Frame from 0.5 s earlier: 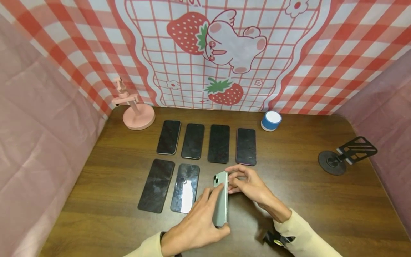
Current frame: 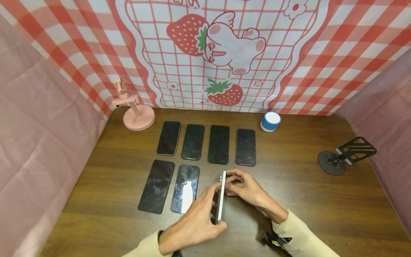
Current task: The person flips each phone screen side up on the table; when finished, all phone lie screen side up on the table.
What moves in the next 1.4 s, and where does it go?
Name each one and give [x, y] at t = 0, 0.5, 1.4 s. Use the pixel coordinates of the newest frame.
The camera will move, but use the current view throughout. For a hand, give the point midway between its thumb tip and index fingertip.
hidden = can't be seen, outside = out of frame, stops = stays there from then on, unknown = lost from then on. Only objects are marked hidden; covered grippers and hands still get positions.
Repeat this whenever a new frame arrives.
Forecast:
left hand: [222, 201] [220, 193] [211, 190]

